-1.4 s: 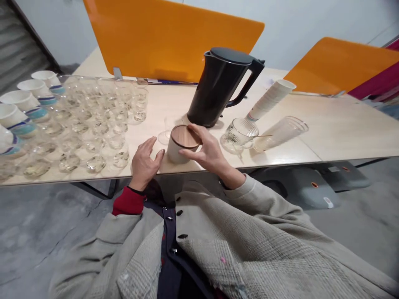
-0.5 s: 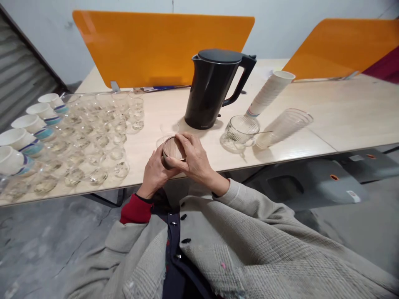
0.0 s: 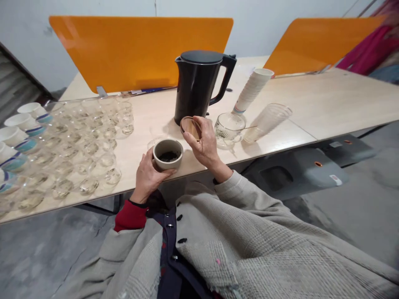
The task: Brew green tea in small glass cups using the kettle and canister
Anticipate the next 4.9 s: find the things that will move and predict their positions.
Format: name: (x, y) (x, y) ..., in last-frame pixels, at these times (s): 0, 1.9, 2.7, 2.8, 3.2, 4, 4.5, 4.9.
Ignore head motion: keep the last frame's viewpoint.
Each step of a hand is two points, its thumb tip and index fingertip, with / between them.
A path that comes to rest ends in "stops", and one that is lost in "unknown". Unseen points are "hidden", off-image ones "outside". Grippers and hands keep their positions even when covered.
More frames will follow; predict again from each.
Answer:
round wooden canister lid: (191, 128) (197, 143) stops
long golden spoon: (243, 129) (188, 144) (179, 149) (179, 146) (187, 135) (178, 119) (194, 113) (231, 111)
right hand: (182, 135)/(188, 120) (199, 140)/(193, 144) (181, 144)/(180, 150) (181, 139)/(181, 146) (196, 118)/(196, 129) (188, 115)/(184, 119) (211, 104)/(206, 111) (255, 109)/(251, 117)

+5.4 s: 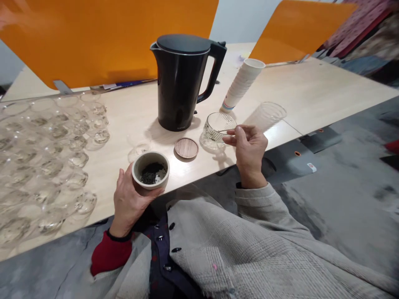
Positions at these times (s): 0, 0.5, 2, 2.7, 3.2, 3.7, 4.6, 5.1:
grey ceramic tea canister: (151, 174) (152, 173) (150, 177) (134, 116) stops
round wooden canister lid: (186, 149) (186, 149) (149, 169) (132, 100) (131, 109) stops
left hand: (162, 184)/(137, 161) (163, 186)/(138, 162) (162, 187)/(140, 160) (161, 186)/(152, 169) (158, 184)/(150, 169) (149, 168)/(134, 149) (147, 171)/(135, 153) (147, 170)/(136, 153)
right hand: (235, 123)/(236, 128) (193, 153)/(197, 140) (140, 188)/(133, 155) (122, 110)/(122, 89) (123, 121)/(123, 101) (139, 128)/(141, 137) (213, 56)/(219, 55) (214, 55)/(219, 64)

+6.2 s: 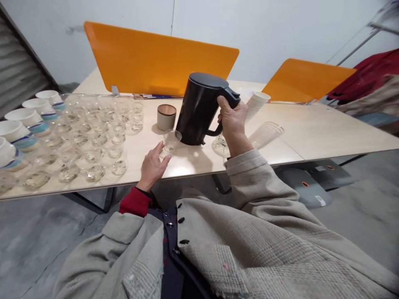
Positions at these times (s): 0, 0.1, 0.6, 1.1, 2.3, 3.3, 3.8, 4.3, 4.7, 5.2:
black electric kettle: (199, 108) (200, 110) (209, 124) (222, 141) (212, 142) (211, 142) (216, 131) (204, 115) (201, 105) (200, 99)
left hand: (168, 156)/(163, 142) (168, 156)/(163, 142) (167, 154)/(163, 142) (208, 167)/(194, 143) (220, 162)/(206, 152) (220, 159)/(206, 150) (213, 154)/(197, 137) (178, 151)/(171, 136) (168, 149)/(164, 137) (165, 149)/(159, 138)
right hand: (219, 93)/(221, 103) (220, 95)/(222, 104) (239, 112)/(241, 125) (262, 130)/(271, 147) (225, 100)/(234, 105) (223, 100)/(231, 103) (243, 96)/(255, 103) (233, 88)/(234, 96) (228, 83)/(230, 87) (221, 85)/(230, 81)

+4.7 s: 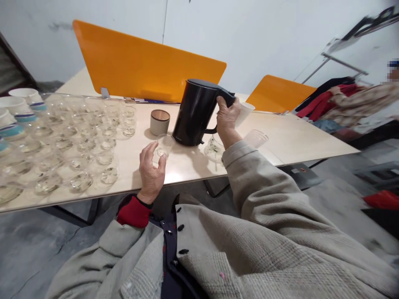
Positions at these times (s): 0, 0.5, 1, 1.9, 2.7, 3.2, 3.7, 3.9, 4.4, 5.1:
left hand: (163, 155)/(159, 143) (159, 155)/(153, 143) (166, 152)/(159, 139) (154, 155)/(150, 142) (155, 158)/(149, 148) unknown
right hand: (220, 94)/(222, 97) (213, 94)/(221, 91) (174, 140)/(172, 134) (182, 142)/(176, 138) (176, 153)/(177, 143) stops

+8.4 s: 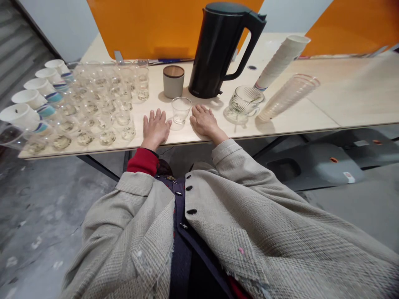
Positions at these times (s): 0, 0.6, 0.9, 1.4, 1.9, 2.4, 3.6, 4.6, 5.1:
right hand: (191, 117)/(192, 109) (191, 117)/(193, 107) (191, 117)/(192, 108) (191, 117)/(192, 108) (191, 116)/(192, 107) (191, 116)/(192, 108) (190, 115)/(191, 108) (190, 116)/(191, 108) (221, 101)/(223, 91)

